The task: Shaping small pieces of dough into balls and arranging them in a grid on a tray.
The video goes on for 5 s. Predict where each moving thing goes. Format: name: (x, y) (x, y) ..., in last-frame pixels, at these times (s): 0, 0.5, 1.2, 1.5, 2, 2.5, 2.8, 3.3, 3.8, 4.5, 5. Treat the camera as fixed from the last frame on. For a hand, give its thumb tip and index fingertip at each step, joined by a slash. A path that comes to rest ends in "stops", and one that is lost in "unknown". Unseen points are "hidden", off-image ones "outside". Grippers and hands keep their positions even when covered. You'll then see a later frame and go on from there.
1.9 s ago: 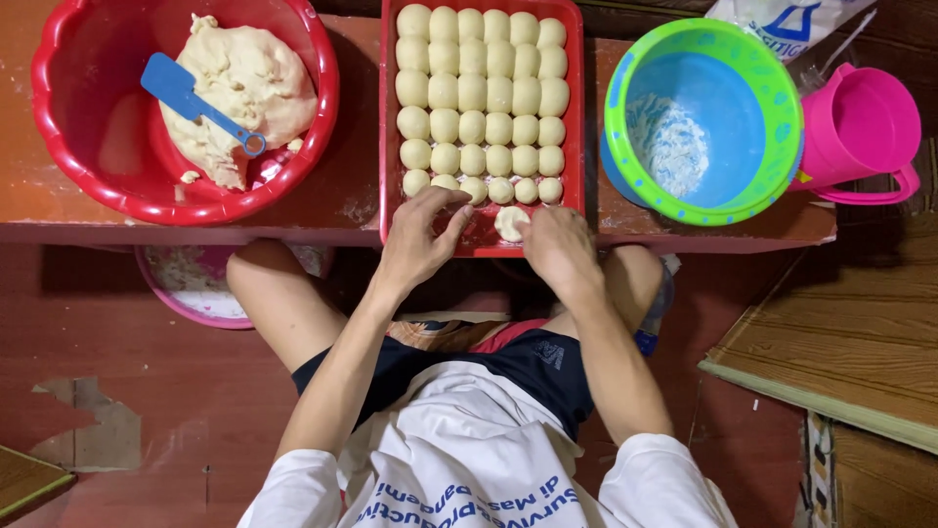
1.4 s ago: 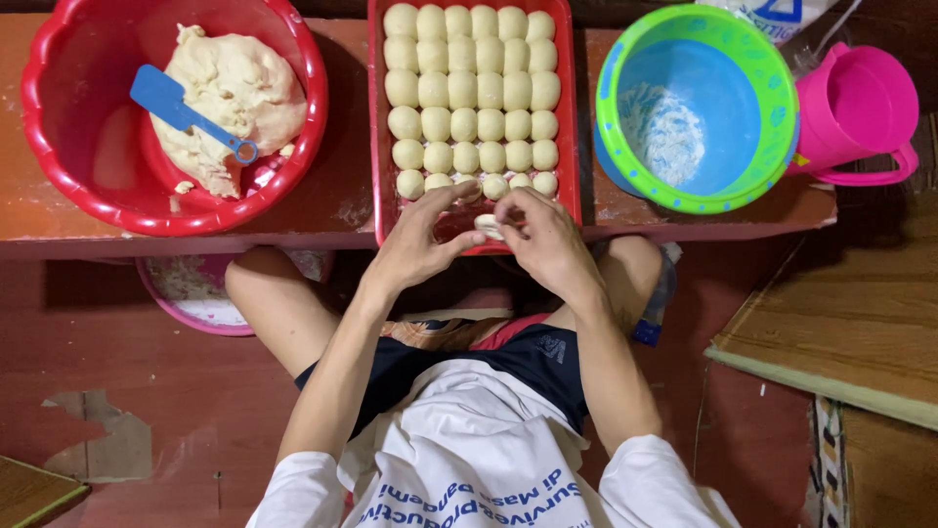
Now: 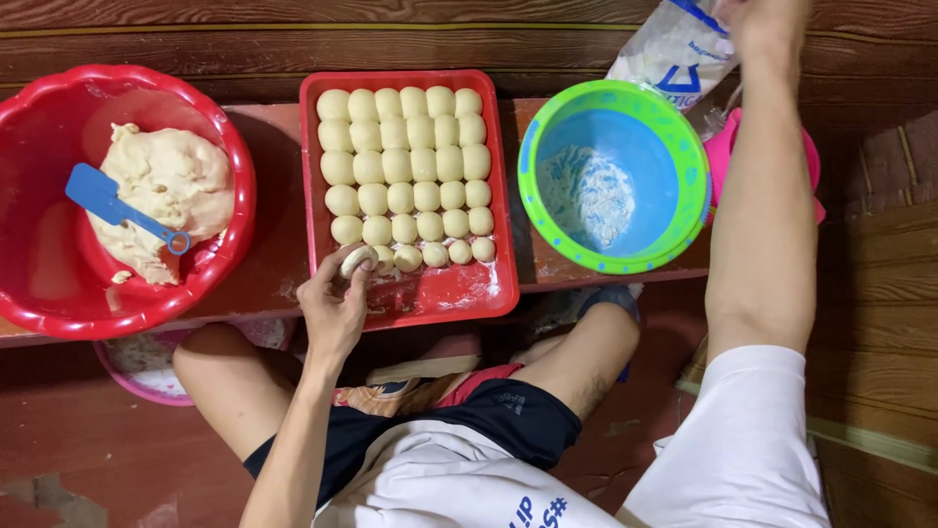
flattened piece of dough: (358, 261) (319, 254) (311, 256) (309, 262) (319, 263) (334, 265) (358, 266) (369, 228) (380, 231) (371, 241) (374, 244)
left hand: (365, 264)/(362, 246) (323, 247)/(326, 239) (311, 248)/(312, 235) (312, 251)/(314, 238) (320, 255)/(328, 243) (338, 259)/(344, 244) (372, 263)/(365, 246) (375, 235)/(362, 214) (367, 237)/(364, 226) (362, 238)/(361, 231) (366, 244)/(347, 214)
right hand: (733, 27)/(726, 11) (655, 71)/(687, 59) (428, 276)/(420, 275) (448, 274)/(441, 274) (402, 312)/(407, 310) (384, 314)/(392, 310) (450, 285)/(444, 278) (382, 238)/(383, 221) (384, 235)/(389, 207) (378, 241)/(384, 224) (380, 237)/(381, 237)

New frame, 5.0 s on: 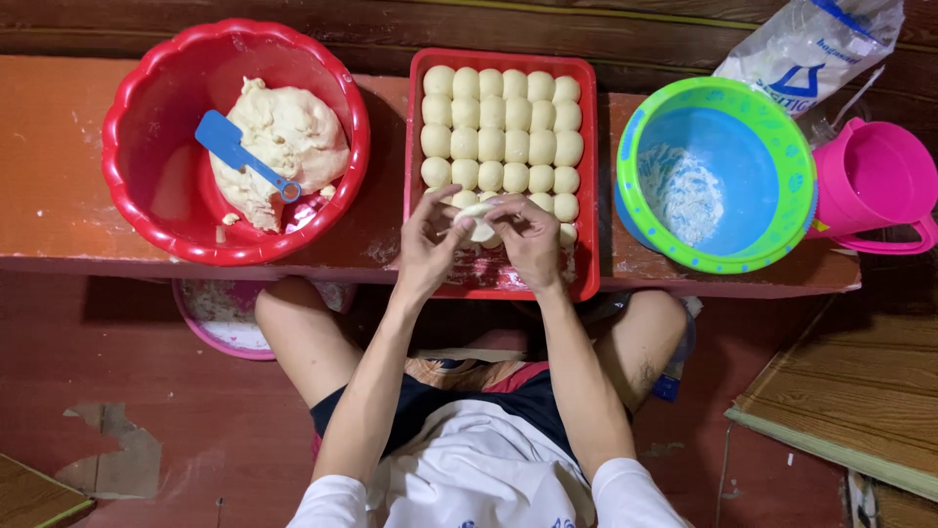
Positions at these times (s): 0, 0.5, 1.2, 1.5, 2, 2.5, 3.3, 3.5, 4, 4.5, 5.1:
left hand: (470, 220)/(457, 191) (485, 230)/(482, 213) (484, 229)/(485, 218) (473, 222)/(481, 207) (484, 224)/(483, 207) (474, 220)/(475, 204) (469, 227)/(480, 213) (468, 227)/(467, 214) (467, 224)/(466, 214) (471, 227)/(469, 217) (480, 243)/(478, 229)
right hand: (483, 216)/(486, 216) (482, 219)/(490, 205) (478, 222)/(485, 203) (482, 217)/(489, 193) (486, 210)/(493, 196) (484, 217)/(485, 214) (483, 211)/(491, 201) (485, 211)/(488, 209) (474, 220)/(483, 204) (476, 218)/(484, 198) (479, 219)/(489, 195)

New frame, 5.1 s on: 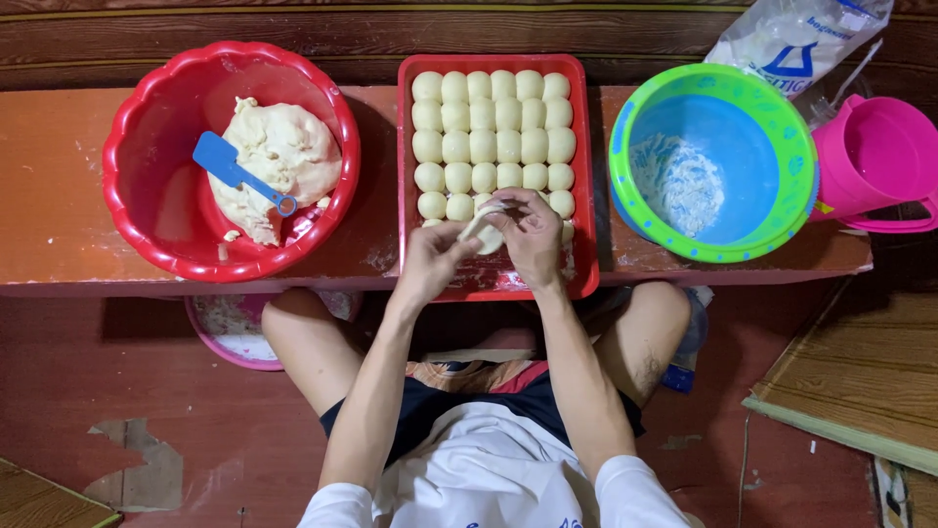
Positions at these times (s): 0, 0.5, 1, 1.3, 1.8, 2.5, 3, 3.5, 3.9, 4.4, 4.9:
flattened piece of dough: (485, 227) (488, 226) (486, 225) (464, 228) (482, 230) (481, 219) (454, 210) (468, 235) (464, 223) (478, 220) (477, 225)
left hand: (483, 242)/(481, 228) (485, 241)/(481, 225) (473, 233)/(474, 225) (470, 227)/(472, 221) (484, 236)/(485, 224) (469, 227)/(468, 207) (456, 211)/(463, 198) (472, 227)/(482, 223) (468, 224)/(470, 214) (470, 223)/(471, 217) (471, 226)/(465, 211)
right hand: (481, 218)/(490, 194) (479, 217)/(487, 194) (481, 221)/(488, 194) (480, 217)/(488, 192) (490, 210)/(498, 192) (484, 219)/(495, 200) (464, 236)/(467, 217) (472, 223)/(472, 208) (477, 230)/(475, 222) (476, 223)/(481, 190) (483, 217)/(490, 199)

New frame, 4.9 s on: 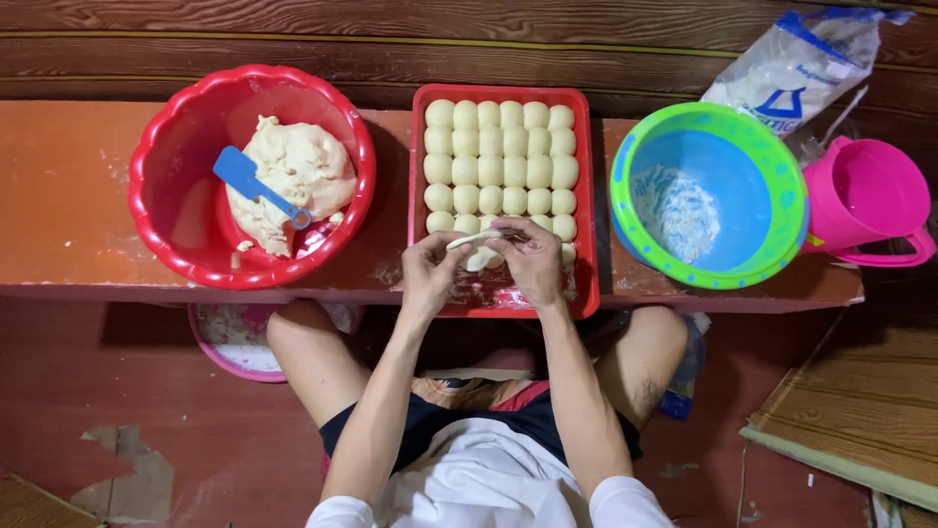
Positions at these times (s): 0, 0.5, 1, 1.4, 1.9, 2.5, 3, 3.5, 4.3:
flattened piece of dough: (478, 246) (484, 238) (481, 245) (480, 238) (482, 232) (487, 223) (480, 249) (484, 248) (488, 249)
left hand: (472, 247)/(466, 233) (476, 251)/(473, 222) (471, 249)/(466, 242) (472, 246)/(455, 223) (469, 244)/(457, 237) (480, 245)/(477, 231) (474, 248)/(474, 244) (483, 255)/(482, 241) (487, 261)/(485, 241)
right hand: (483, 239)/(490, 221) (487, 237)/(498, 225) (486, 236)/(488, 228) (490, 231)/(500, 212) (488, 230)/(495, 214) (501, 226)/(507, 216) (485, 239)/(494, 224) stops

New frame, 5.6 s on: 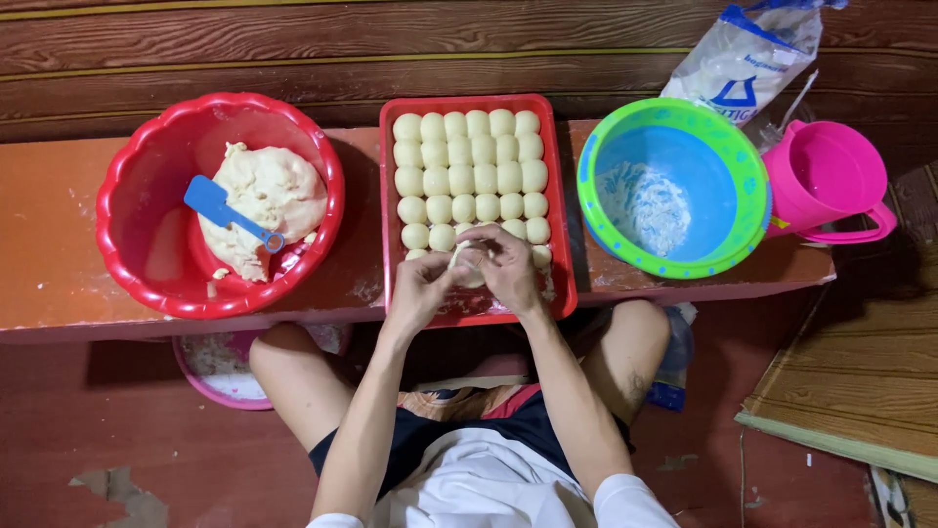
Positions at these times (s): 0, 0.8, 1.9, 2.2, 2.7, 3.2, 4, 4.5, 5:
flattened piece of dough: (467, 263) (469, 255) (468, 258) (465, 254) (462, 255) (467, 255) (461, 253) (447, 257) (450, 257)
left hand: (460, 264)/(462, 256) (464, 259)/(467, 250) (462, 258)/(468, 253) (457, 261)/(463, 250) (460, 258)/(463, 245) (469, 273)/(475, 249) (459, 263)/(459, 257) (426, 253)/(420, 246) (445, 262)/(443, 234)

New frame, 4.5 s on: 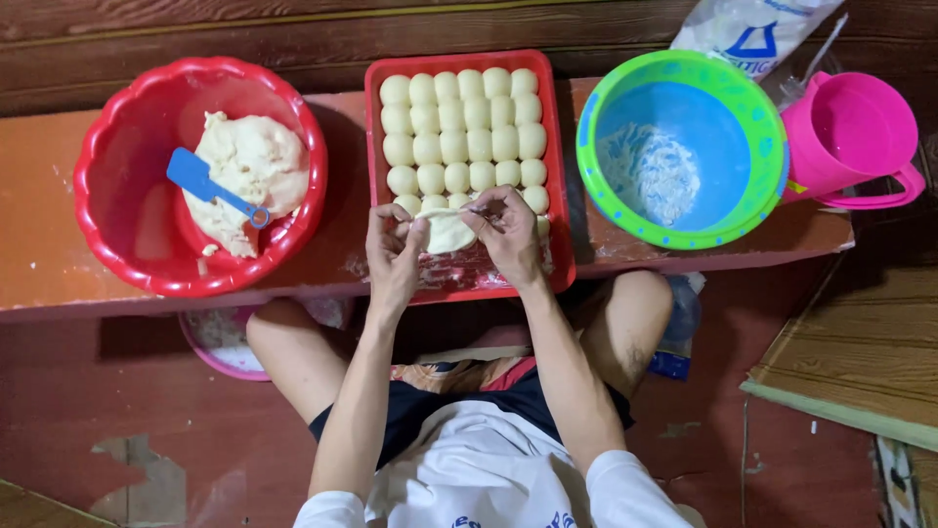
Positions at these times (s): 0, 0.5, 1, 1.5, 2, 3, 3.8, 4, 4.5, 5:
flattened piece of dough: (446, 230) (448, 230) (457, 231) (454, 235) (466, 238) (462, 237) (458, 229) (450, 218) (483, 209) hidden
left hand: (424, 227)/(417, 220) (443, 236)/(440, 206) (452, 237)/(437, 206) (437, 226)/(444, 218) (455, 233)/(455, 223) (450, 232)/(454, 223) (452, 230)/(452, 217) (445, 217)/(453, 206) (446, 204)/(447, 150) (387, 206)/(448, 156)
right hand: (462, 218)/(470, 203) (451, 232)/(453, 202) (458, 224)/(464, 204) (462, 216)/(460, 204) (455, 227)/(453, 204) (457, 224)/(461, 198) (461, 216)/(465, 198) (462, 204)/(465, 172) (483, 191)/(498, 141) (446, 189)/(440, 133)

